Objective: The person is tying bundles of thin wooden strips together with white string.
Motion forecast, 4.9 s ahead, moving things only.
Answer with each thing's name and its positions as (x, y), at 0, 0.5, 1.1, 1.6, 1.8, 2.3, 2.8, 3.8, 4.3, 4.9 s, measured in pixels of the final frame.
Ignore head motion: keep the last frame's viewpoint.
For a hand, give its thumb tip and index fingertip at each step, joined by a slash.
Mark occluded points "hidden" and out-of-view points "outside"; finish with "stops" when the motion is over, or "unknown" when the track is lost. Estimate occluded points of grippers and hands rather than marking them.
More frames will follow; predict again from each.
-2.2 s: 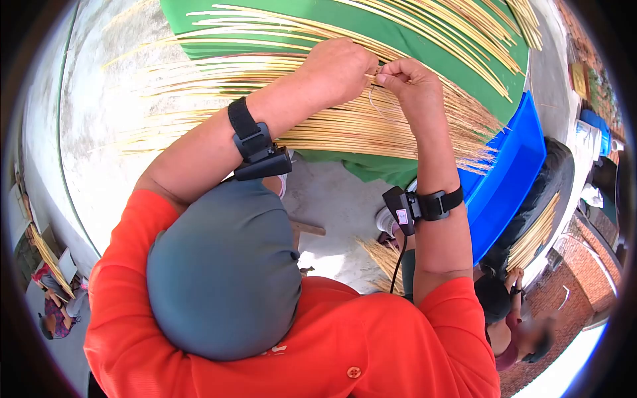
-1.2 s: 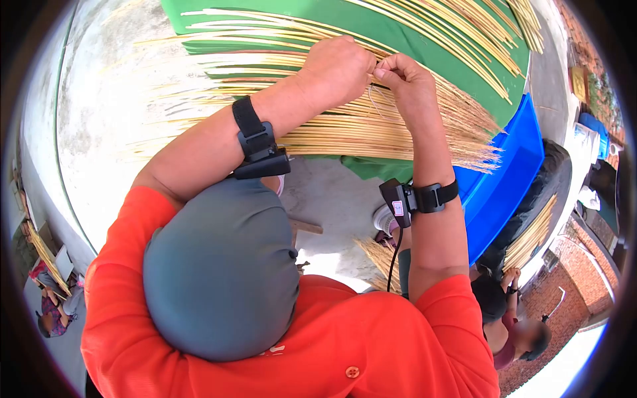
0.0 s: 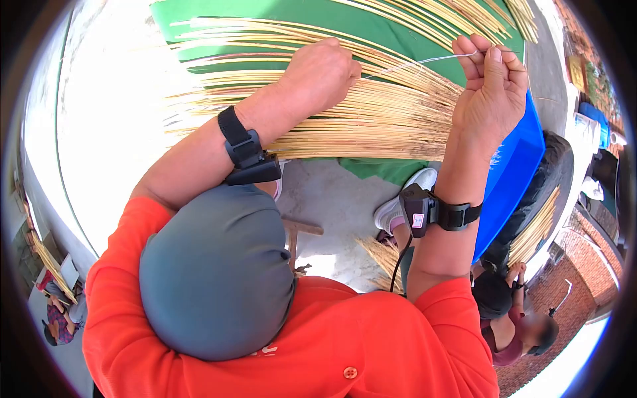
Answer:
white string with needle: (418, 62) (425, 86) (396, 106) (381, 89) (372, 91) (368, 91) (369, 91) (367, 87) stops
left hand: (349, 74)/(348, 73) (345, 61)/(345, 57) (350, 57)/(354, 54) (360, 63)/(353, 59) (360, 63)/(352, 60) (360, 63)/(350, 60) (361, 63)/(350, 60) (360, 63)/(351, 64) stops
right hand: (498, 49)/(500, 50) (469, 77)/(468, 74) (399, 84)/(397, 85) (381, 89)/(378, 89) (371, 97)/(370, 96) (367, 100)/(367, 100) (367, 97)/(366, 97) (367, 94)/(365, 95) stops

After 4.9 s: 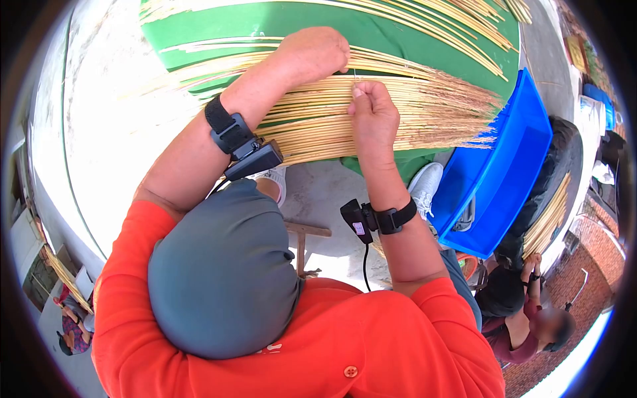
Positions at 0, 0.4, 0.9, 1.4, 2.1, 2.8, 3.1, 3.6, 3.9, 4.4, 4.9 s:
left hand: (342, 58)/(337, 62) (344, 61)/(336, 54) (343, 66)/(337, 59) (342, 66)/(340, 61) (336, 70)/(339, 68) (341, 63)/(337, 59) (341, 57)/(336, 56) (343, 57)/(339, 58) (345, 59)/(340, 62) (344, 67)/(338, 70) (341, 68)/(336, 69)
right hand: (355, 88)/(355, 90) (355, 88)/(355, 90) (355, 90)/(353, 91) (356, 88)/(353, 91) (355, 86)/(352, 88) (353, 87)/(353, 90) (356, 87)/(354, 90) (355, 84)/(353, 86) (356, 86)/(352, 90) (357, 82)/(357, 86) (384, 70)/(388, 72)

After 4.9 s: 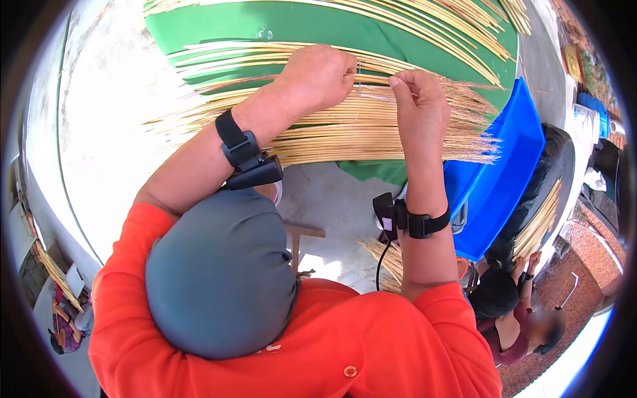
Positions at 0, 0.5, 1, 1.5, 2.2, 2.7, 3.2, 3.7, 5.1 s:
bundle of thin wooden strips: (340, 115) (343, 116) (342, 115) (347, 116) (350, 119) (353, 120) (359, 121) (361, 129) (350, 119)
white string with needle: (362, 88) (369, 106) (365, 103) (374, 74) (407, 69) (409, 70) (438, 85) (421, 104) (379, 106)
left hand: (348, 73)/(342, 74) (347, 73)/(350, 71) (346, 70)/(347, 68) (349, 82)/(344, 77) (347, 87)/(347, 78) (358, 84)/(363, 76) (357, 85)/(358, 82) (356, 95)/(360, 92) (352, 68)/(352, 61)
right hand: (390, 77)/(393, 80) (359, 71)/(363, 70) (357, 65)/(361, 67) (412, 35)/(404, 39) (486, 33)/(475, 35) (484, 29)/(471, 29) (486, 66)/(475, 65) (443, 90)/(437, 92) (383, 90)/(379, 91)

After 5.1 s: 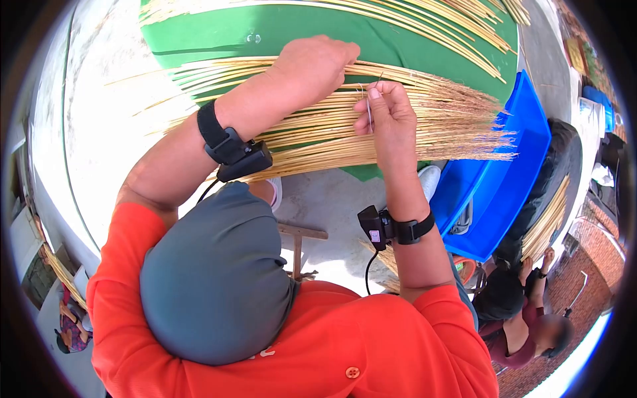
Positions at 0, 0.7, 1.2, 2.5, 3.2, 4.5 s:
white string with needle: (369, 104) (358, 92) stops
left hand: (339, 67)/(339, 59) (345, 74)/(335, 68) (343, 74)/(331, 69) (346, 73)/(332, 68) (345, 76)/(335, 71) (344, 78)/(336, 76)
right hand: (372, 87)/(369, 88) (356, 94)/(351, 95) (355, 97)/(352, 98) (356, 96)/(352, 98) (354, 95)/(351, 97) (355, 98)/(355, 101)

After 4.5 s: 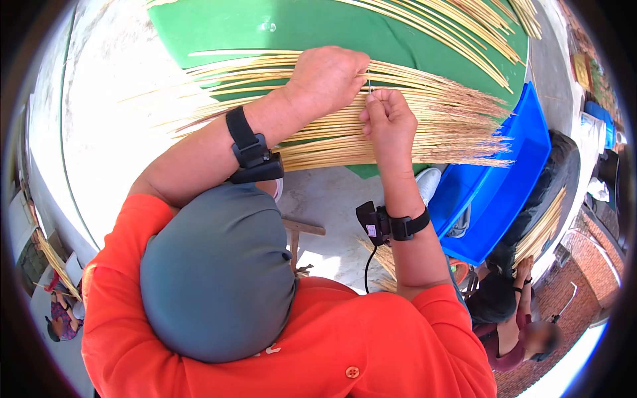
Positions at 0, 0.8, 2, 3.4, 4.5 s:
bundle of thin wooden strips: (344, 121) (348, 118) (345, 125) (352, 122) (360, 117)
white string with needle: (370, 89) (384, 101) (373, 104) (408, 66) (391, 78)
left hand: (361, 75)/(353, 72) (355, 81)/(356, 77) (350, 83)/(350, 77) (322, 87)/(332, 80) (358, 62)/(362, 58)
right hand: (369, 96)/(369, 99) (388, 86)/(391, 84) (365, 64)/(368, 67) (487, 49)/(478, 47) (388, 88)/(383, 89)

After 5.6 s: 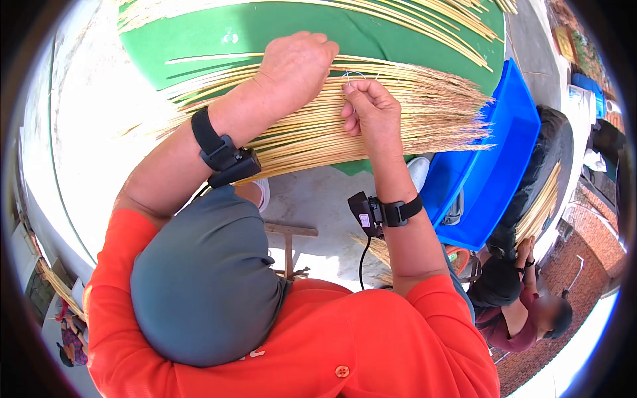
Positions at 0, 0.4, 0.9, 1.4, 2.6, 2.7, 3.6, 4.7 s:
left hand: (319, 62)/(320, 58) (317, 68)/(314, 62) (316, 64)/(319, 58) (323, 65)/(320, 61) (327, 69)/(324, 63) (326, 68)/(323, 62) (330, 70)/(332, 63) (335, 59)/(326, 59)

